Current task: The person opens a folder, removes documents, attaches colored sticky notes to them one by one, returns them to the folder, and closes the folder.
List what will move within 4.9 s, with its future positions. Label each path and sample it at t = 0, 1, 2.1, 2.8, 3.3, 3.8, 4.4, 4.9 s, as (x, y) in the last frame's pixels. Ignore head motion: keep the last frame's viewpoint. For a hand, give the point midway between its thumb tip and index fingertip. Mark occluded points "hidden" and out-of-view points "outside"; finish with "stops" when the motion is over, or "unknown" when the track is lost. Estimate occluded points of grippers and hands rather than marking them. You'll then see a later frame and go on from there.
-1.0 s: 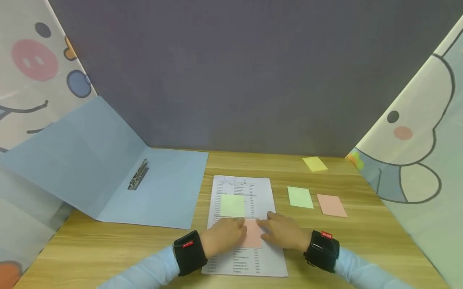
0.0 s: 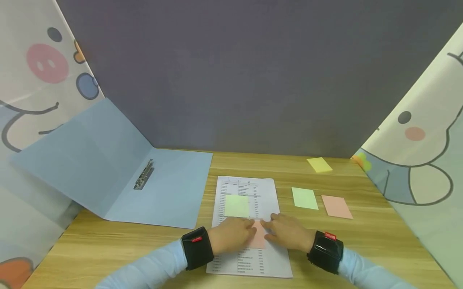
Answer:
left hand: (254, 240) (242, 240) (241, 240) (241, 241) (241, 245) (234, 273) (232, 274) (226, 264)
right hand: (263, 236) (249, 235) (253, 236) (261, 238) (266, 237) (292, 220) (287, 231) (285, 241)

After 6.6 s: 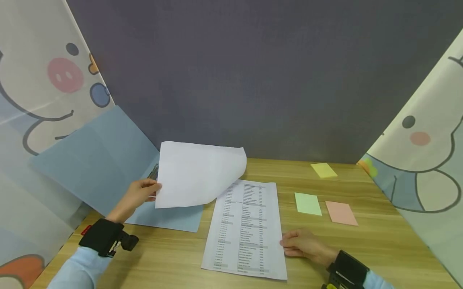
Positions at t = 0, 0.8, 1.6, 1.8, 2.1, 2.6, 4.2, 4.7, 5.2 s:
printed first page of stapled document: (198, 173) (177, 183) stops
yellow sticky note pad: (323, 170) (323, 170) (323, 170) (323, 170) (323, 170) (323, 170) (320, 166) (319, 166) (311, 157)
left hand: (155, 187) (131, 199) (176, 221) (204, 255) (212, 269) (213, 272) unknown
right hand: (280, 249) (286, 248) (284, 248) (285, 248) (284, 250) (283, 250) (325, 168) (327, 171) (319, 161)

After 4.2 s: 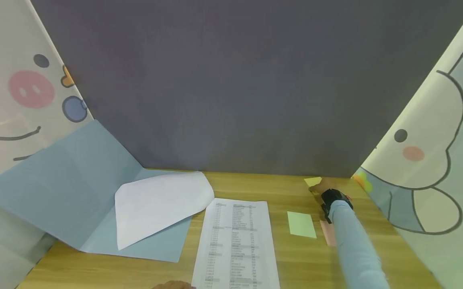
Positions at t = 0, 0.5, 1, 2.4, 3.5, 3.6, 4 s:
yellow sticky note pad: (313, 181) (312, 183) (303, 175) (231, 253) (225, 253) (222, 250) (221, 247)
right hand: (319, 184) (321, 188) (312, 179) (235, 255) (229, 233) (229, 232) (230, 229)

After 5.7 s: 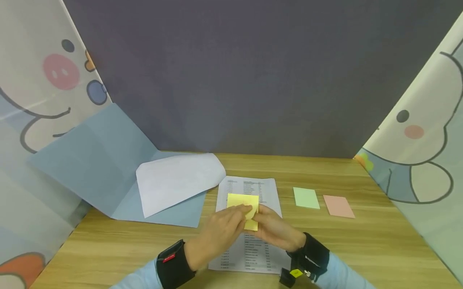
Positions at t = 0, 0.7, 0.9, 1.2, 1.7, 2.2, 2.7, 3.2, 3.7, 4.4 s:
yellow sticky note pad: (244, 212) (244, 212) (245, 213) (246, 218) (246, 217) (248, 216) (260, 213) (304, 220) (317, 224) (318, 221)
left hand: (244, 223) (242, 217) (239, 218) (234, 218) (230, 214) (231, 211) (233, 213) (233, 215) stops
right hand: (242, 212) (243, 210) (242, 212) (245, 214) (246, 213) (249, 213) (261, 212) (312, 218) (324, 226) (310, 214)

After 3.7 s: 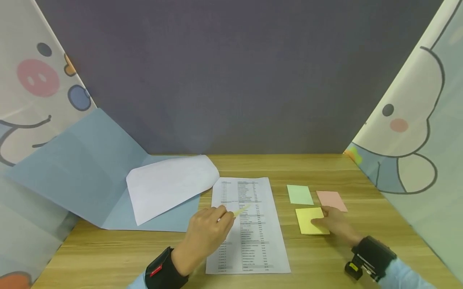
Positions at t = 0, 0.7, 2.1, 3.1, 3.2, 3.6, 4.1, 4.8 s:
left hand: (229, 220) (230, 222) (227, 207) (224, 211) (225, 212) (226, 213) stops
right hand: (319, 222) (305, 211) (251, 217) (247, 210) stops

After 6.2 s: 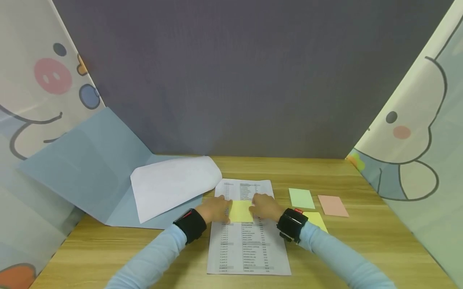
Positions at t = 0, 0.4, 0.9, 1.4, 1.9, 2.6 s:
left hand: (230, 216) (230, 216) (230, 217) (230, 217) (230, 218) (243, 213)
right hand: (251, 213) (237, 213) (238, 212) (245, 213) (253, 214) (252, 214)

